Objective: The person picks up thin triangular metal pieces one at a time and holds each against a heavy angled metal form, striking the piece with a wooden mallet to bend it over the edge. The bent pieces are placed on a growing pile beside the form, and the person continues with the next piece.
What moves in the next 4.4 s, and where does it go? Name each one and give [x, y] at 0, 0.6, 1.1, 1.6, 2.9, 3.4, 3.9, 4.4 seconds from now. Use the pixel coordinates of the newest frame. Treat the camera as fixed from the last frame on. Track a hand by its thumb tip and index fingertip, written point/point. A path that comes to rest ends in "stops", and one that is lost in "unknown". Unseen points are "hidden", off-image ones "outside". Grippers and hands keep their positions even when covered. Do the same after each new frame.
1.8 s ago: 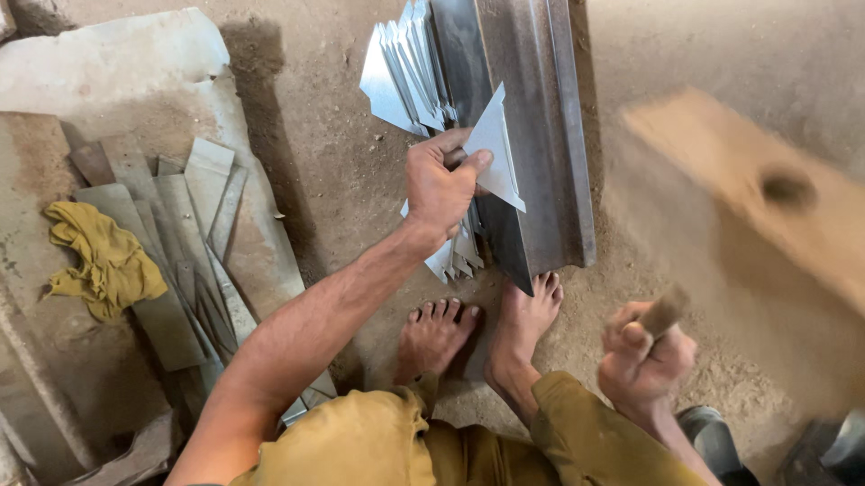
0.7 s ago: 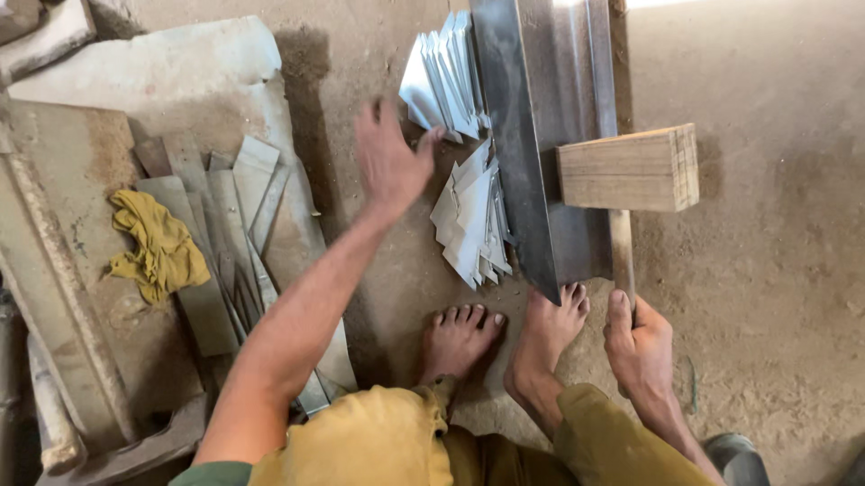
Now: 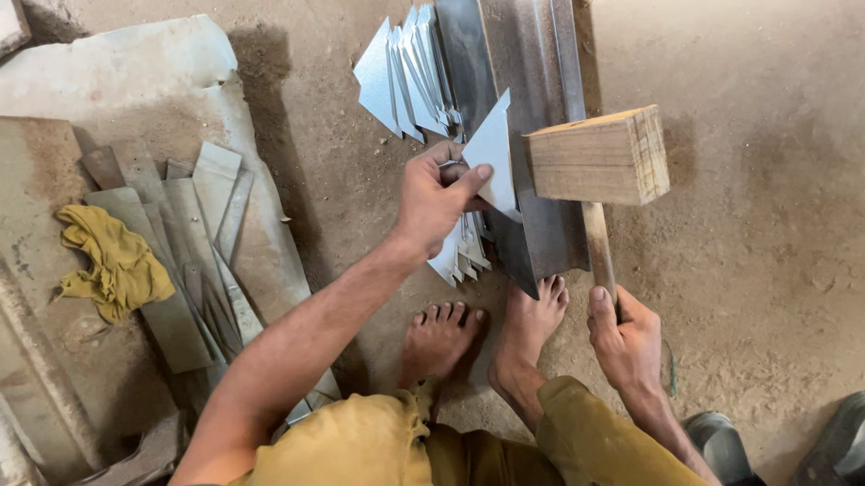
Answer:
wooden mallet: [597, 159] [801, 258] [582, 163] [742, 223] [607, 166] [721, 166] [707, 266] [712, 170]
triangular metal piece: [374, 76] [374, 76] [374, 76] [374, 76] [480, 151] [495, 152] stops
left hand: [487, 166]/[485, 157] [491, 163]/[494, 139] [492, 165]/[494, 140] [491, 165]/[496, 143] [468, 165]/[474, 139] [486, 164]/[496, 144] [486, 163]/[497, 138] [486, 165]/[495, 136]
right hand: [598, 292]/[596, 321] [686, 362]/[650, 343] [599, 301]/[598, 320] [611, 290]/[608, 308] [607, 295]/[601, 322] [650, 312]/[626, 331] [624, 310]/[616, 324] [623, 297]/[617, 306]

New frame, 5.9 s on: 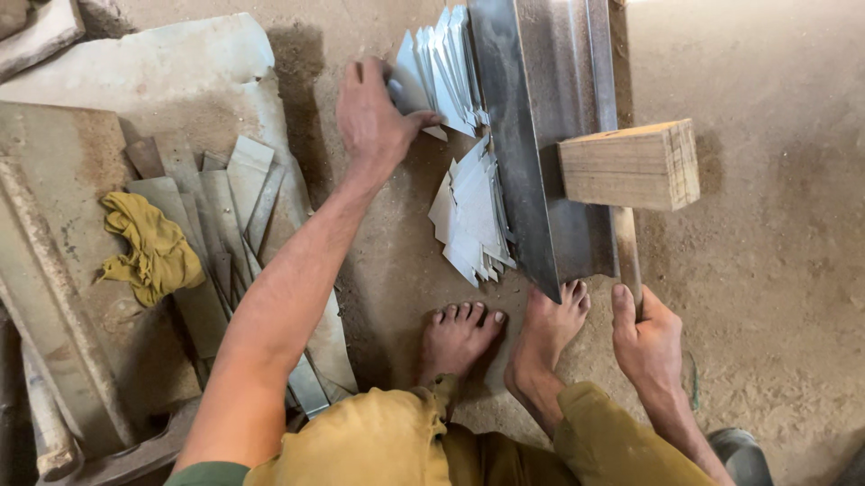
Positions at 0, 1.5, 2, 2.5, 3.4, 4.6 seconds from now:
wooden mallet: [629, 166] [727, 184] [610, 151] [656, 151] [624, 166] [584, 180]
triangular metal piece: [409, 84] [524, 155] [521, 155] [496, 186] [485, 189] hidden
triangular metal piece: hidden [414, 83] [414, 83] [414, 83] [364, 83] [518, 151]
left hand: [443, 122]/[387, 79] [516, 165]/[522, 149] [517, 166]/[521, 151] [488, 179]/[481, 158] [366, 96]/[347, 70] [517, 163]/[524, 143]
right hand: [619, 288]/[619, 312] [651, 315]/[639, 326] [621, 304]/[616, 313] [637, 289]/[628, 315] [625, 297]/[618, 325] [606, 302]/[619, 322]

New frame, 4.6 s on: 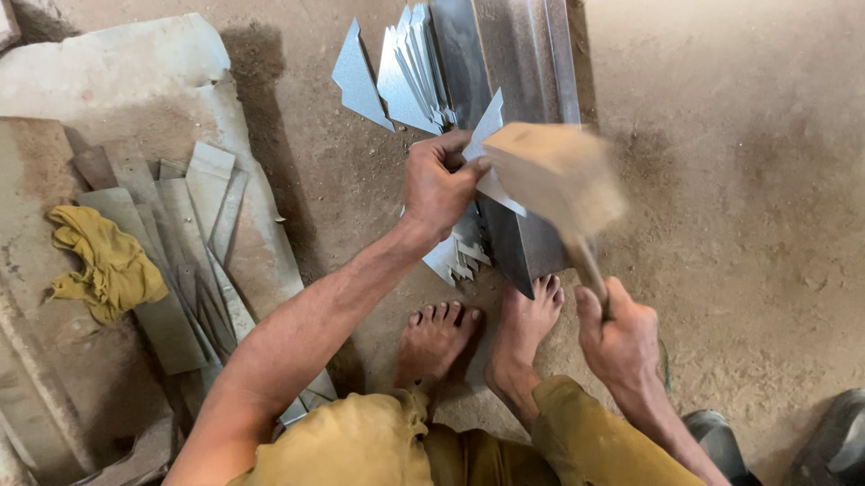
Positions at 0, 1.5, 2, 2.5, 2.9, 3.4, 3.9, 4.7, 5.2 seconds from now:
wooden mallet: [554, 175] [594, 162] [585, 164] [794, 264] [730, 292] [708, 163] [584, 137] [586, 161] [614, 150]
triangular metal piece: [488, 149] [458, 189] hidden hidden hidden hidden hidden hidden hidden
triangular metal piece: [355, 77] [360, 74] [475, 162] [493, 154] [495, 154] [494, 156] [495, 156] [457, 189] hidden
triangular metal piece: hidden hidden [396, 80] [396, 80] [396, 80] [396, 80] [396, 80] [356, 82] [477, 157]
left hand: [487, 160]/[493, 141] [389, 106]/[332, 50] [470, 165]/[473, 151] [487, 162]/[494, 142] [486, 165]/[493, 139] [486, 166]/[491, 145] [486, 166]/[489, 146] [369, 77]/[351, 58] [472, 165]/[473, 128]
right hand: [579, 295]/[594, 314] [595, 285]/[592, 315] [592, 291]/[593, 321] [693, 357]/[647, 335] [611, 309]/[602, 310] [618, 294]/[607, 307] [589, 278]/[592, 299] [590, 287]/[592, 315] [604, 289]/[597, 314]

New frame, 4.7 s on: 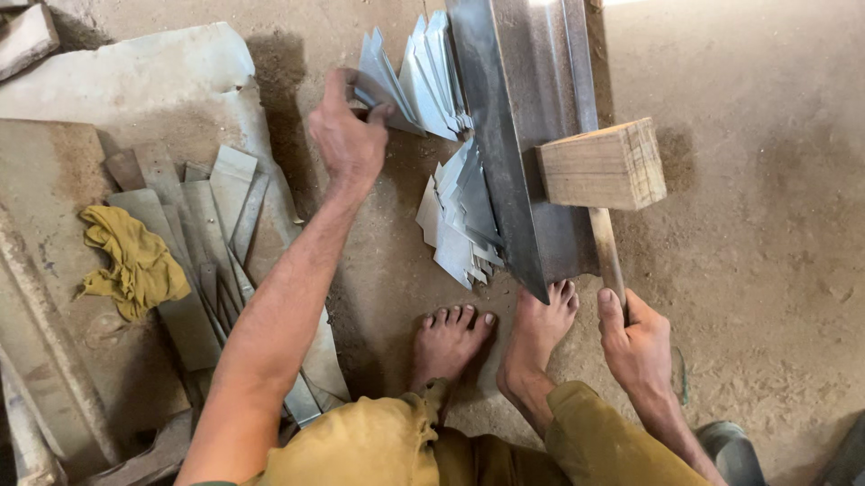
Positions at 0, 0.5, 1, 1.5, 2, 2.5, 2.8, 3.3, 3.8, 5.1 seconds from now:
wooden mallet: [601, 166] [630, 155] [735, 176] [713, 266] [726, 168] [609, 129] [603, 166] [606, 165] [614, 166] [742, 255]
triangular metal piece: [374, 88] [492, 162] [504, 153] [506, 153] [508, 154] [508, 155] [469, 198] hidden hidden hidden
triangular metal piece: hidden [374, 78] [374, 78] [374, 78] [374, 78] [374, 78] [374, 78] [352, 84] [412, 107] [508, 158]
left hand: [386, 83]/[369, 65] [487, 170]/[488, 134] [498, 161]/[501, 139] [500, 160]/[503, 130] [501, 160]/[503, 132] [500, 160]/[502, 134] [460, 160]/[425, 120] [386, 103]/[326, 53] [404, 134]/[380, 97] [501, 167]/[508, 148]
right hand: [605, 293]/[606, 322] [619, 296]/[612, 320] [650, 320]/[629, 341] [627, 314]/[618, 318] [635, 302]/[624, 315] [611, 283]/[606, 304] [608, 289]/[609, 313] [611, 291]/[610, 319] [615, 300]/[609, 325] [650, 308]/[632, 309]

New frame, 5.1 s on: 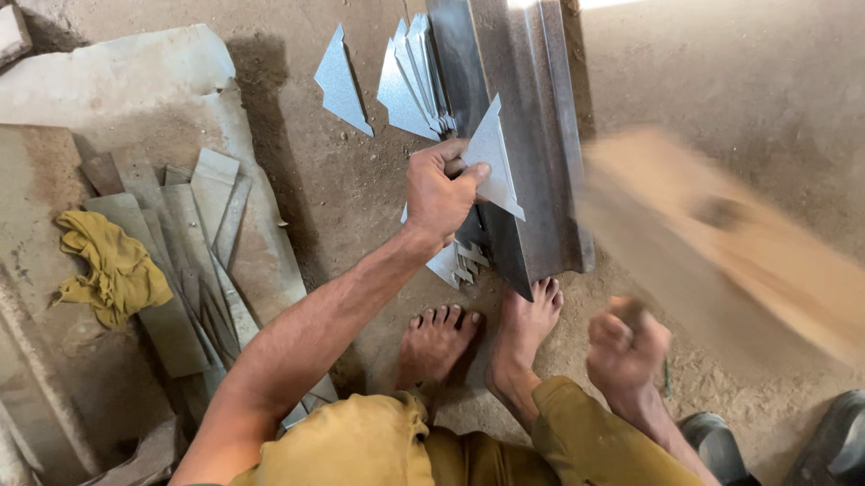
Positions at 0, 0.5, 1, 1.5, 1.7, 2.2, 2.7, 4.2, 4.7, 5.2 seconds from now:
wooden mallet: [716, 250] [702, 139] [587, 176] [585, 177] [584, 177] [583, 170] [709, 182] [605, 126] [590, 166] [590, 162]
triangular metal piece: [491, 158] [491, 157] [454, 197] hidden hidden hidden hidden hidden hidden hidden
triangular metal piece: [341, 81] [341, 81] [341, 81] [335, 70] [359, 50] [478, 153] [487, 152] [491, 157] [455, 209] hidden
triangular metal piece: hidden hidden hidden [396, 90] [396, 90] [396, 90] [396, 90] [396, 90] [393, 96] [378, 94]
left hand: [485, 167]/[491, 148] [484, 165]/[487, 151] [400, 113]/[355, 91] [352, 102]/[342, 87] [364, 104]/[362, 100] [479, 170]/[476, 163] [483, 163]/[487, 139] [485, 170]/[489, 151] [428, 115]/[370, 77] [383, 115]/[359, 79]
right hand: [631, 303]/[614, 305] [625, 288]/[612, 301] [589, 293]/[586, 316] [588, 294]/[587, 317] [588, 294]/[587, 316] [593, 296]/[588, 317] [638, 319]/[610, 333] [597, 274]/[591, 297] [589, 288]/[586, 315] [596, 293]/[592, 323]

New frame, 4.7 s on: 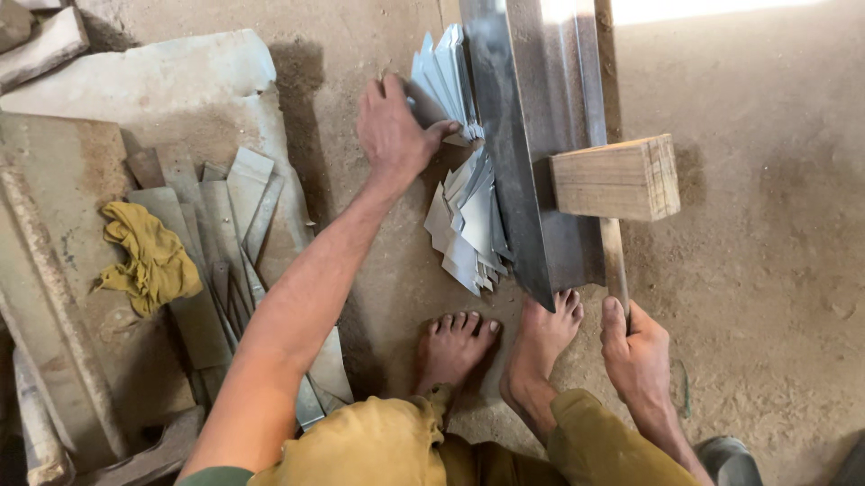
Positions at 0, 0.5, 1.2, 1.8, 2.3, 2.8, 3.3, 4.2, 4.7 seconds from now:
wooden mallet: [615, 180] [616, 175] [769, 290] [762, 283] [655, 141] [614, 172] [612, 175] [726, 177] [720, 269]
triangular metal piece: [423, 104] [410, 101] [515, 163] [515, 164] [515, 165] [476, 217] hidden hidden hidden
triangular metal piece: hidden hidden [408, 85] [408, 85] [408, 85] [408, 85] [380, 77] [515, 162] [517, 163]
triangular metal piece: hidden hidden hidden hidden hidden hidden [402, 82] [381, 90] [381, 90]
left hand: [455, 123]/[401, 84] [413, 121]/[391, 86] [509, 172]/[516, 159] [509, 172]/[517, 155] [507, 174]/[512, 155] [458, 164]/[434, 134] [402, 92]/[377, 66] [508, 168]/[511, 147] [510, 169]/[513, 146]
right hand: [610, 302]/[605, 329] [617, 307]/[612, 337] [666, 353]/[639, 331] [662, 346]/[638, 338] [628, 298]/[617, 316] [618, 297]/[613, 325] [616, 298]/[610, 329] [652, 324]/[629, 338] [636, 320]/[626, 321]

